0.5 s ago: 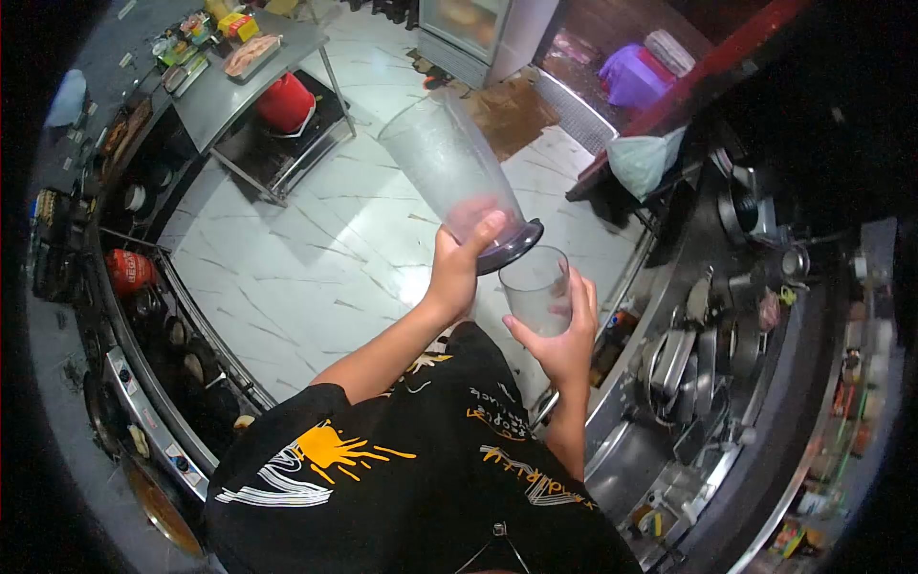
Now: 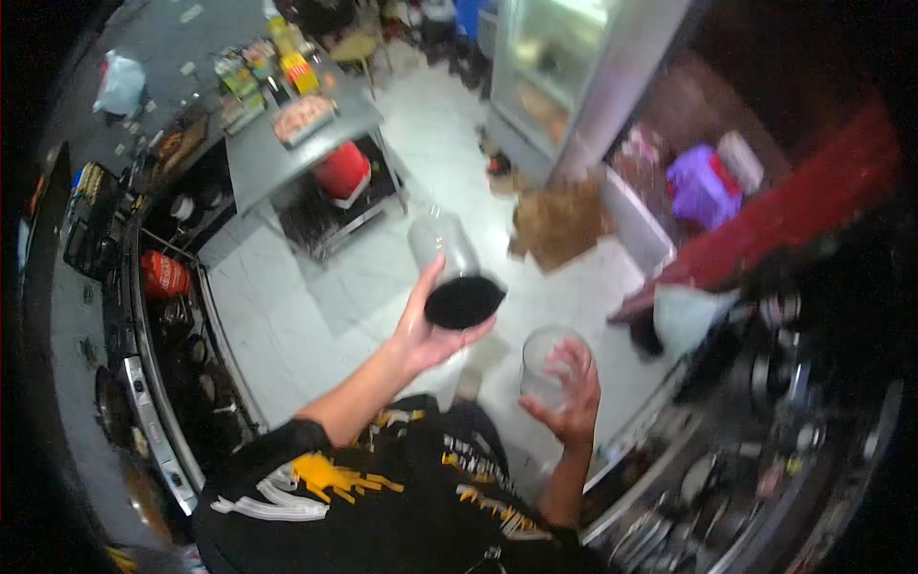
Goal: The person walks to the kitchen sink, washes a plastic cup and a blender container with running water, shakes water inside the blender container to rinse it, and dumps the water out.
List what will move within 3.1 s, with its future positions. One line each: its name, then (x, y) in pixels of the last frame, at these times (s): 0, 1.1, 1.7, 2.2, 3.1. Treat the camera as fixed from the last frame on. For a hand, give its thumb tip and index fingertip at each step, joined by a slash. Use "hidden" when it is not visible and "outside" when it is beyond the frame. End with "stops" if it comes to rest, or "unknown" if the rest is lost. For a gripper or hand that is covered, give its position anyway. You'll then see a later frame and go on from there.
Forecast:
clear blender container with black base: (452, 270) (399, 77) (417, 17) (449, 28) (378, 27)
clear plastic cup: (554, 369) (529, 50) outside (519, 71) (418, 31)
left hand: (434, 261)/(475, 280) (405, 92)/(396, 87) (409, 17)/(433, 27) (442, 26)/(439, 40) (402, 20)/(387, 32)
right hand: (518, 402)/(565, 343) (537, 51)/(538, 52) outside (513, 59)/(518, 69) (426, 23)/(420, 33)

